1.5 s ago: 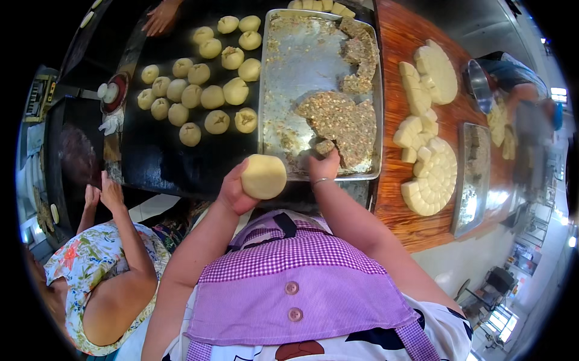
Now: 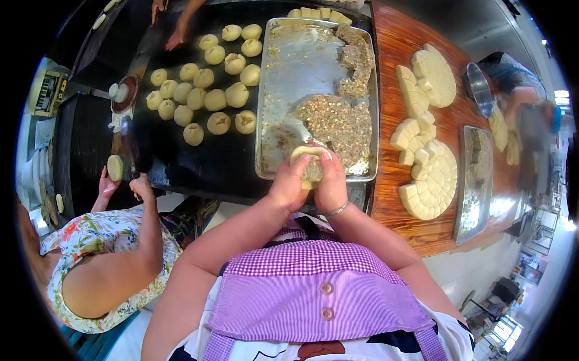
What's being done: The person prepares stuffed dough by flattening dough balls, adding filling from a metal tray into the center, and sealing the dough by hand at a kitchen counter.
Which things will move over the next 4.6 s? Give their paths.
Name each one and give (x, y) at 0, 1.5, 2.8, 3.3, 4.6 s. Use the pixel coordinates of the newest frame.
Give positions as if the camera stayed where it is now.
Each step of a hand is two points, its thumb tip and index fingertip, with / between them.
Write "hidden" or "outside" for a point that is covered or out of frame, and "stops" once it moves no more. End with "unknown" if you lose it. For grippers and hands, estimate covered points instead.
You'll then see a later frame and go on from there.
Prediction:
round dough wrapper / stuffed bun: (310, 164) (321, 172) (333, 147) (331, 140) (324, 142)
lump of nut filling: (313, 169) (323, 175) hidden hidden hidden
left hand: (305, 156)/(311, 147) (321, 154)/(318, 140) (326, 147)/(325, 128) (323, 138)/(321, 117) (319, 132)/(314, 116)
right hand: (325, 154)/(312, 145) (329, 154)/(317, 150) (336, 148)/(337, 129) (334, 139)/(338, 119) (330, 132)/(325, 123)

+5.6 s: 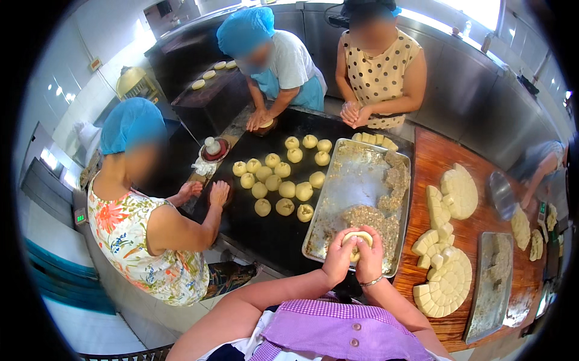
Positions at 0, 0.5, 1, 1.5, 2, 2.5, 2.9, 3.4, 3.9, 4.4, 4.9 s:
round dough wrapper / stuffed bun: (357, 244) (350, 248) (363, 265) (366, 251) (362, 250) (366, 247) (364, 245) (356, 246) (352, 257) (345, 262) (337, 258)
lump of nut filling: hidden (351, 245) (363, 264) (368, 249) (362, 250) (366, 246) (364, 247) hidden hidden hidden hidden
left hand: (353, 238)/(356, 230) (346, 232)/(355, 230) (366, 282)/(366, 244) (367, 254)/(369, 221) (363, 275)/(371, 222) (366, 267)/(375, 230) (365, 268)/(375, 227) (361, 251)/(368, 224) (359, 265)/(367, 248) (349, 259)/(355, 243) (343, 259)/(345, 244)
right hand: (359, 239)/(362, 228) (363, 244)/(360, 231) (366, 254)/(365, 244) (364, 256)/(362, 233) (393, 241)/(386, 220) (380, 237)/(356, 237) (381, 237)/(354, 238) (372, 230)/(347, 226) (374, 224)/(345, 228) (369, 236)/(343, 233) (359, 235)/(339, 226)

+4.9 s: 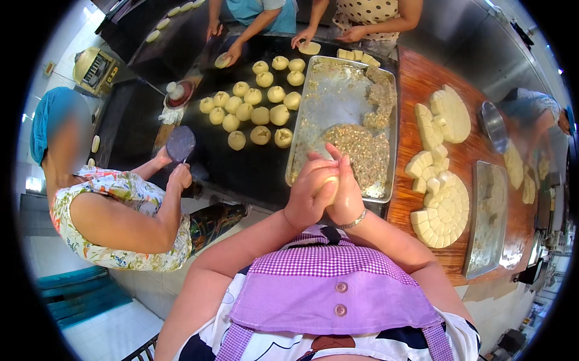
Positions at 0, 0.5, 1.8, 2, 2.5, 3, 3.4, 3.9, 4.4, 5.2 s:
round dough wrapper / stuffed bun: (327, 188) (318, 181) (215, 138) (217, 140) (216, 134) stops
squarish dough piece / stuffed bun: (420, 185) (420, 185) (420, 185) (420, 185) (417, 186) (418, 184) (396, 246) (395, 246) (395, 244) (395, 239)
left hand: (334, 188)/(335, 168) (329, 195)/(323, 160) (206, 136)/(208, 134) (216, 140)/(213, 139) (275, 160)/(271, 144) (289, 189)/(293, 177) (320, 195)/(326, 185) (330, 205)/(338, 198) (326, 207)/(332, 204) (324, 208)/(331, 204)
right hand: (351, 156)/(324, 148) (339, 156)/(310, 147) (360, 188)/(358, 188) (374, 211)/(376, 212) (404, 186)/(422, 192) (409, 181)/(419, 193) (386, 249)/(401, 238) (383, 249)/(398, 239) (383, 231)/(395, 219) (381, 242)/(404, 236)

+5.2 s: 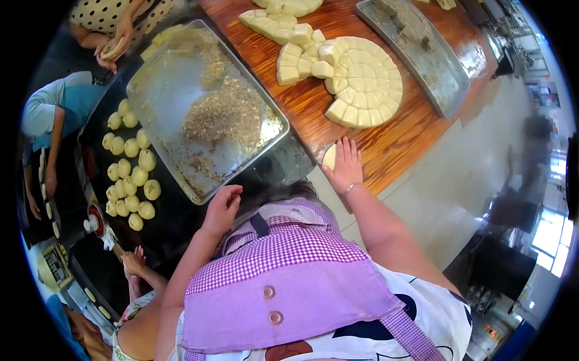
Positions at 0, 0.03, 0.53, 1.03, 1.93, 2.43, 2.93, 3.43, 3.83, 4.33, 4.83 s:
squarish dough piece / stuffed bun: (330, 157) (328, 160) (342, 163) (337, 163) (197, 218) (197, 216) (195, 213) (195, 209) (191, 204) (187, 193) (199, 174)
lump of nut filling: hidden hidden hidden hidden (259, 138) (264, 140) (253, 145) (239, 159) (206, 188) (204, 177) (216, 164)
left hand: (239, 199)/(240, 191) (239, 201)/(241, 192) (242, 202)/(244, 193) (244, 201)/(247, 192) (178, 207)/(205, 192) (183, 204)/(203, 193) (182, 202)/(199, 191) (184, 199)/(199, 189) (182, 188)/(199, 176) (183, 176)/(192, 164) (200, 163)/(206, 155)
right hand: (323, 167)/(340, 141) (324, 168)/(340, 142) (312, 191)/(321, 162) (343, 169)/(354, 164) (255, 148)/(262, 139) (263, 150)/(272, 136) (251, 160)/(259, 135) (242, 171)/(243, 152) (217, 192)/(203, 176) (200, 157)/(197, 156) (213, 149)/(206, 153)

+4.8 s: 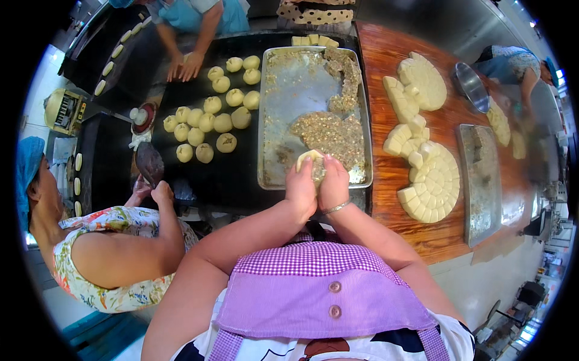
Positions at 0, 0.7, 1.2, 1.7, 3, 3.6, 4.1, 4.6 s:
squarish dough piece / stuffed bun: (311, 166) (317, 161) (302, 150) (316, 148) (305, 135) (309, 141) (311, 143) (328, 151)
lump of nut filling: (318, 168) hidden hidden hidden (307, 131) hidden hidden hidden
left hand: (306, 158)/(312, 156) (316, 158)/(316, 153) (306, 144)/(306, 140) (300, 137)/(309, 128) (282, 117)/(301, 114) (287, 116)/(306, 124) (326, 154)/(316, 125) (338, 162)/(325, 119)
right hand: (327, 157)/(316, 155) (322, 155)/(315, 149) (312, 143)/(306, 143) (320, 136)/(315, 130) (298, 131)/(303, 118) (304, 137)/(307, 122) (326, 132)/(317, 128) (328, 144)/(321, 135)

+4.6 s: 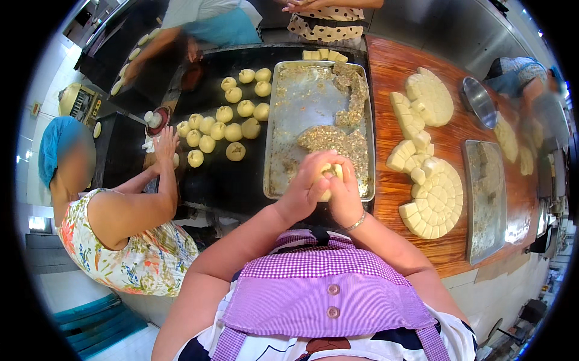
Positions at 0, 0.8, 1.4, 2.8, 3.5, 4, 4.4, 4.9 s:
squarish dough piece / stuffed bun: (328, 180) (326, 205) (316, 187) (298, 188) (275, 198) (219, 111) hidden hidden
left hand: (335, 193)/(327, 149) (338, 213)/(338, 175) (316, 181)/(316, 159) (292, 175)/(295, 164) (271, 179)/(283, 172) (208, 105)/(215, 102) (248, 139)/(243, 129) (278, 202)/(284, 195)
right hand: (330, 172)/(324, 162) (336, 181)/(316, 179) (330, 162)/(308, 160) (307, 159)/(279, 168) (272, 189)/(265, 180) (334, 184)/(334, 176) (376, 215)/(384, 209) (398, 217)/(398, 210)

